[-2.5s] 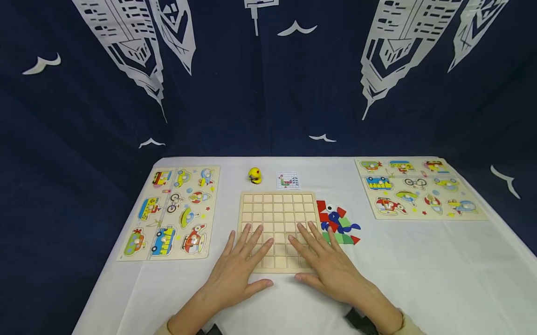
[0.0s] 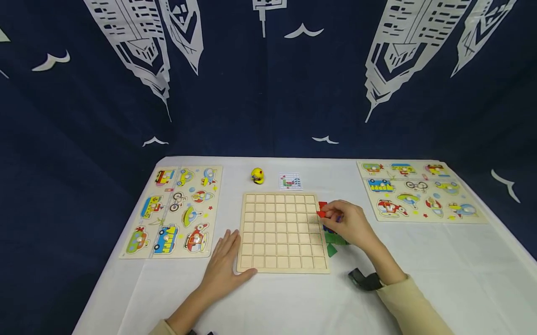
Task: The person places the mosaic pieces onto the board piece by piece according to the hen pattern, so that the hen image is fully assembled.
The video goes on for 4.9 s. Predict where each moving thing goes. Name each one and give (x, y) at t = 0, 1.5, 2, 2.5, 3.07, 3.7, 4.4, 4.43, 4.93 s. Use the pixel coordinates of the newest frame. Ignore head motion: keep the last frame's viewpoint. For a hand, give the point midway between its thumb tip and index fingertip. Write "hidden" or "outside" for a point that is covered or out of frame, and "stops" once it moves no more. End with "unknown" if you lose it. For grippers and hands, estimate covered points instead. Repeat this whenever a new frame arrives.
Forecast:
red triangle mosaic piece: (321, 214) (250, 216) stops
right hand: (329, 217) (256, 219) (267, 218) (328, 207) (341, 207) (329, 206) (329, 201) stops

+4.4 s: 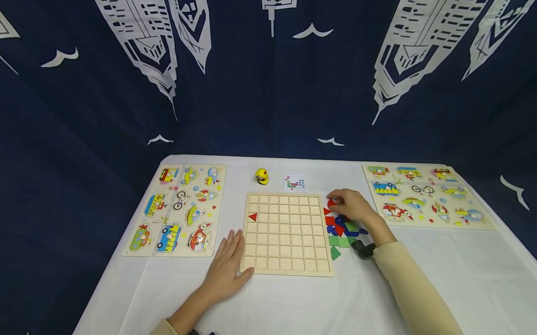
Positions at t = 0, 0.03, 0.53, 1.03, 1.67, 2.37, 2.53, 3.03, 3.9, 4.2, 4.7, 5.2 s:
red quarter-circle mosaic piece: (331, 203) (331, 203) (330, 202) (288, 196) (263, 207) stops
white mosaic piece with black eye dot: (337, 211) (337, 211) (337, 211) (337, 211) (337, 211) (337, 211) (337, 211) (337, 211) (339, 209) (338, 206) (298, 205) (262, 214)
right hand: (334, 203) (334, 203) (337, 203) (296, 197) (270, 208) (305, 205) (326, 205) (349, 211) (345, 211) (343, 208) (304, 207) (268, 216)

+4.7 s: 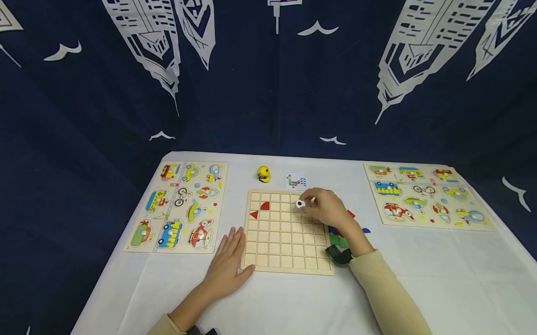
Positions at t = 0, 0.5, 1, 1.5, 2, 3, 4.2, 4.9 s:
white mosaic piece with black eye dot: (300, 204) (264, 213) stops
light green square mosaic piece: (345, 242) (345, 242) (345, 242) (345, 242) (345, 242) (346, 242) (314, 228) (266, 223)
right hand: (306, 206) (270, 214) (270, 215) (289, 218) (347, 233) (353, 245) (323, 231) (274, 225)

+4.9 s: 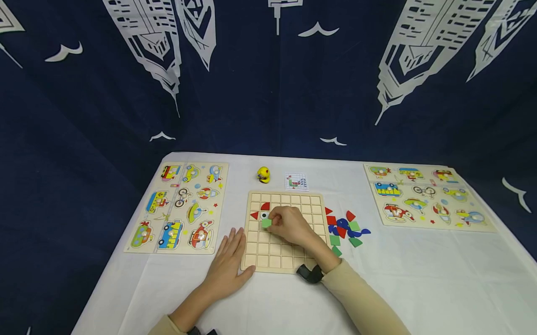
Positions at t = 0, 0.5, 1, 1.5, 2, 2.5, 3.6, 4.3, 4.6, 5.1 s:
green square mosaic piece: (335, 240) (335, 240) (335, 240) (335, 240) (336, 240) (336, 239) (264, 235) stops
right hand: (275, 226) (274, 228) (276, 228) (338, 237) (344, 242) (345, 242) (274, 238) (276, 239) (301, 242) (349, 256)

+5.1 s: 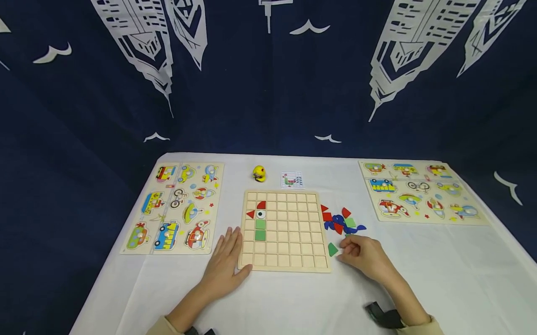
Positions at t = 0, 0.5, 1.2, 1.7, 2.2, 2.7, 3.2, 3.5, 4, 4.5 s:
green quarter-circle mosaic piece: (332, 249) (332, 248) (333, 244) (276, 245) (260, 247) stops
right hand: (345, 252) (339, 251) (340, 246) (285, 246) (269, 249) (267, 249) (268, 249) (269, 249) (280, 247) (345, 234)

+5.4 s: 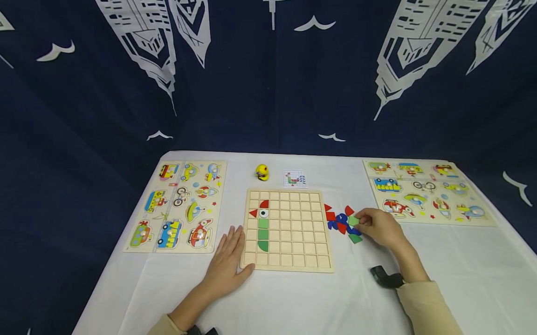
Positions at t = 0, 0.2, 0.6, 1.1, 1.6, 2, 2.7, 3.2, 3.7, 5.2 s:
light green square mosaic piece: (353, 221) (355, 219) (310, 231) (276, 246) stops
green quarter-circle mosaic piece: (355, 238) (355, 238) (355, 238) (355, 238) (355, 238) (355, 238) (355, 238) (355, 239) (347, 240) (337, 240)
right hand: (361, 223) (362, 222) (319, 234) (285, 248) (283, 248) (286, 247) (368, 236) (363, 242) (352, 243) (343, 242)

